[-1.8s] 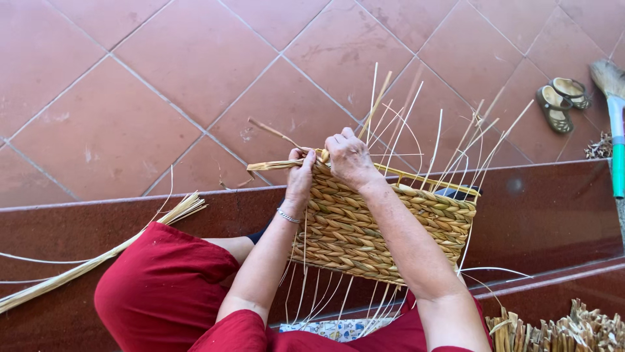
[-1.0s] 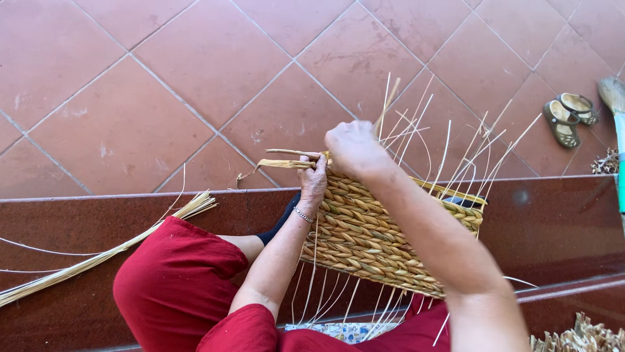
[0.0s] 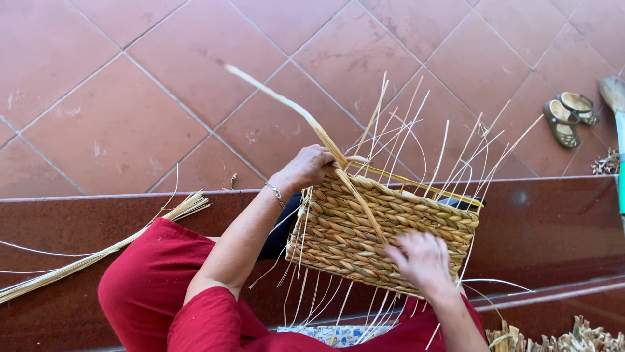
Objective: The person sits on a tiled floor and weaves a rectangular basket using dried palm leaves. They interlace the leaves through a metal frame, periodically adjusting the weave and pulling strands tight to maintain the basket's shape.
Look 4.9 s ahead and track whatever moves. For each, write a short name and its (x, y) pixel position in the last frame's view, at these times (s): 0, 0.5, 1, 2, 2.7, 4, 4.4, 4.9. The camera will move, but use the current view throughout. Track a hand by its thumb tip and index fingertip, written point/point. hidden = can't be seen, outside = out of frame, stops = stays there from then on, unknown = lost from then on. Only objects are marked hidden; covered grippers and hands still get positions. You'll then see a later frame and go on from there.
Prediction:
dried palm leaf weaving strands: (359, 200) (340, 179) (357, 199) (355, 203) (376, 207) (393, 210) (357, 190) (375, 183)
left hand: (333, 167)/(333, 164) (328, 158)/(322, 150) (333, 165)/(330, 161) (326, 167)/(323, 164) (329, 161)/(331, 138) (337, 177)/(341, 171) (344, 154)/(343, 145) (349, 165)/(352, 161)
right hand: (388, 247)/(395, 242) (340, 159)/(340, 155) (339, 162)/(343, 160) (340, 170)/(353, 169) (426, 239)/(439, 245) (352, 167)/(363, 168) (356, 176)/(362, 179) (380, 184)/(388, 184)

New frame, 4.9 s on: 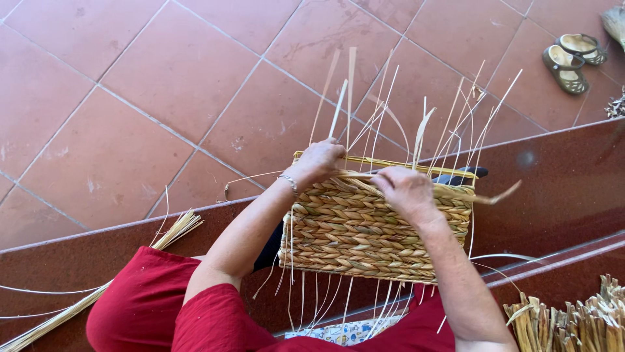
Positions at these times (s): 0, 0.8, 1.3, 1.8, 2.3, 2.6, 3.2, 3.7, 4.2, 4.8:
dried palm leaf weaving strands: (366, 179) (424, 170) (364, 186) (378, 182) (424, 185) (383, 196) (387, 187) (378, 202) (366, 191) (361, 197)
left hand: (337, 164)/(341, 159) (332, 175)/(334, 167) (338, 156)/(332, 135) (339, 158)/(343, 154) (346, 173)/(350, 165) (344, 166)/(346, 158) (341, 169)/(344, 163) (341, 173)/(343, 166) (348, 159)/(345, 153) (341, 169)/(337, 164)
right hand: (369, 180)/(378, 178) (348, 165)/(359, 162) (377, 191)/(384, 192) (369, 199)/(375, 189) (363, 159)/(362, 155) (374, 157)/(380, 164) (407, 182)/(405, 180) (357, 168)/(360, 169) (362, 169)/(370, 170) (354, 168)/(360, 169)

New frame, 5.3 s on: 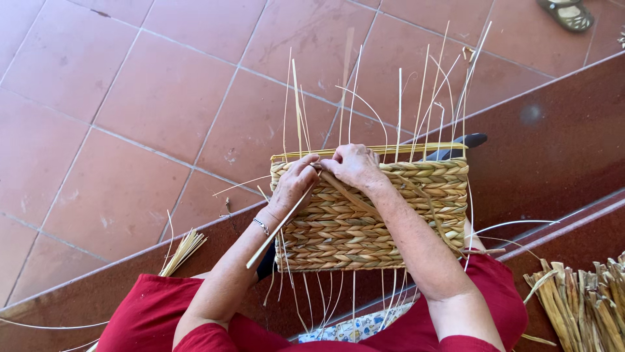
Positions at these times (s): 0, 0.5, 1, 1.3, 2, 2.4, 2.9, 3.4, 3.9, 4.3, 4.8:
woven rectangular basket on metal frame: (370, 210) (371, 216) (352, 207) (341, 208) (337, 203) (341, 204) (366, 209) (378, 211) (372, 212) stops
dried palm leaf weaving strands: (350, 194) (360, 199) (355, 204) (344, 201) (340, 200) (343, 200) (368, 211) (348, 192) (341, 179) (360, 159) (358, 160)
single dried palm leaf strip: hidden hidden hidden hidden hidden (587, 345) (540, 268) (446, 190) (443, 200) hidden hidden
left hand: (318, 178)/(314, 176) (326, 152)/(322, 144) (309, 150)/(308, 147) (300, 149)/(297, 145) (297, 150)/(294, 145) (299, 150)/(296, 147) (315, 160)/(317, 154) (319, 178)/(322, 174) (322, 155)/(321, 132) (329, 165)/(340, 152) (352, 169)/(340, 165)
right hand: (325, 161)/(337, 162) (355, 166)/(366, 165) (514, 227)/(514, 228) (538, 280)/(544, 289) (586, 311)/(600, 315) (565, 298)/(574, 300) (453, 202)/(457, 195) (336, 165)/(347, 163) (344, 184)/(356, 173) (373, 157)/(376, 153) (372, 152)/(380, 152)

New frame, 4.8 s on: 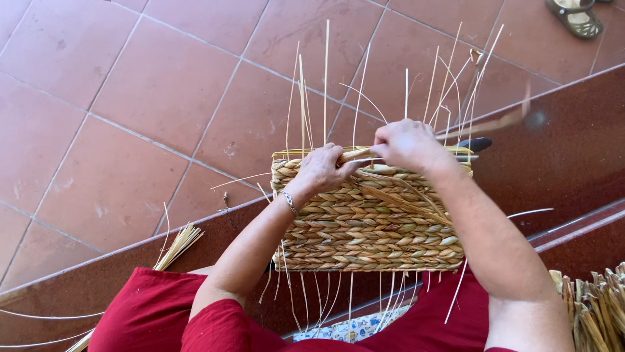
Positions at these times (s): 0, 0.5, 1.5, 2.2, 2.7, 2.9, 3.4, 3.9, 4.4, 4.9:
dried palm leaf weaving strands: (359, 156) (367, 181) (374, 181) (376, 189) (373, 178) (373, 171) (387, 184) (437, 181) (397, 189) (423, 178)
left hand: (353, 166)/(341, 162) (335, 172)/(337, 166) (346, 176)/(352, 163) (347, 168)/(347, 164) (350, 157)/(351, 153) (339, 162)/(350, 150) (355, 158)/(353, 154) (350, 162)/(346, 158) (355, 161)/(354, 148) (352, 169)/(352, 164)
right hand: (374, 149)/(382, 149) (354, 164)/(372, 160) (382, 148)/(387, 149) (361, 166)/(378, 162) (372, 197)/(383, 190) (385, 166)/(392, 165) (387, 163)/(393, 162) (364, 165)/(382, 165) (430, 213)/(432, 204) (370, 169)/(366, 156)

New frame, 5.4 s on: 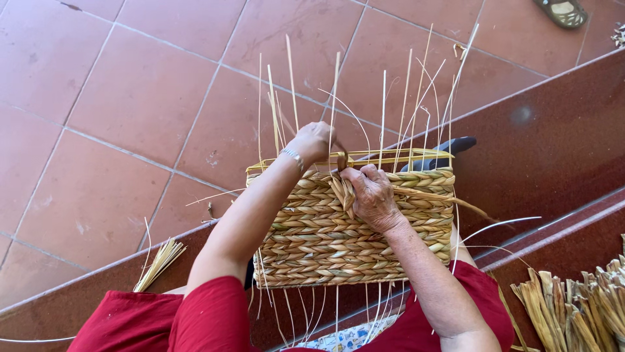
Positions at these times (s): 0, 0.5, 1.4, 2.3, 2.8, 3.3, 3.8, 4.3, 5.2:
dried palm leaf weaving strands: (415, 194) (412, 191) (413, 190) (382, 178) (380, 177) (383, 179) (382, 182) (373, 182) (378, 150)
left hand: (328, 150)/(334, 148) (330, 173)/(339, 168) (314, 117)/(316, 110) (350, 165)/(344, 140) (350, 170)/(352, 148) (343, 169)/(348, 145) (344, 173)/(354, 155) (365, 162)/(357, 167) (349, 147)/(349, 147)
right hand: (344, 187)/(344, 170) (334, 180)/(337, 175) (340, 173)/(341, 157) (354, 159)/(352, 153) (355, 153)/(353, 158) (351, 155)/(355, 164) (349, 154)/(356, 169) (369, 159)/(373, 156) (386, 187)/(385, 175)

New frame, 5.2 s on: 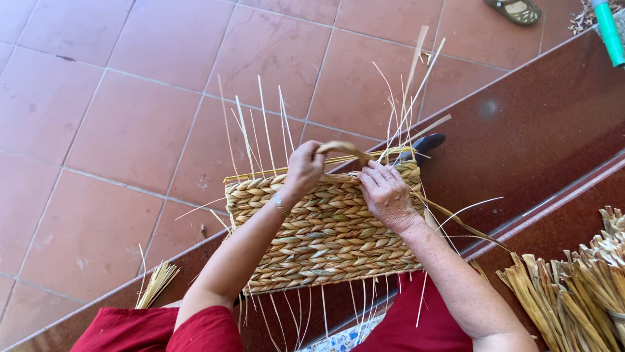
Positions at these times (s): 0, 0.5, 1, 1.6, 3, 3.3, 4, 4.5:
dried palm leaf weaving strands: (352, 152) (326, 183) (339, 177) (342, 195) (368, 182) (369, 195) (366, 183) (365, 179)
left hand: (326, 153)/(326, 153) (282, 145)/(292, 154) (347, 230)/(362, 215) (319, 171)/(315, 171) (337, 164)/(337, 161) (331, 183)/(331, 179) (354, 169)/(351, 166) (339, 172)/(343, 167)
right hand: (363, 185)/(361, 174) (358, 195)/(357, 187) (342, 178)/(346, 179) (354, 191)/(360, 205) (367, 163)/(374, 159) (343, 172)/(360, 162) (361, 199)/(364, 188) (381, 169)/(381, 166)

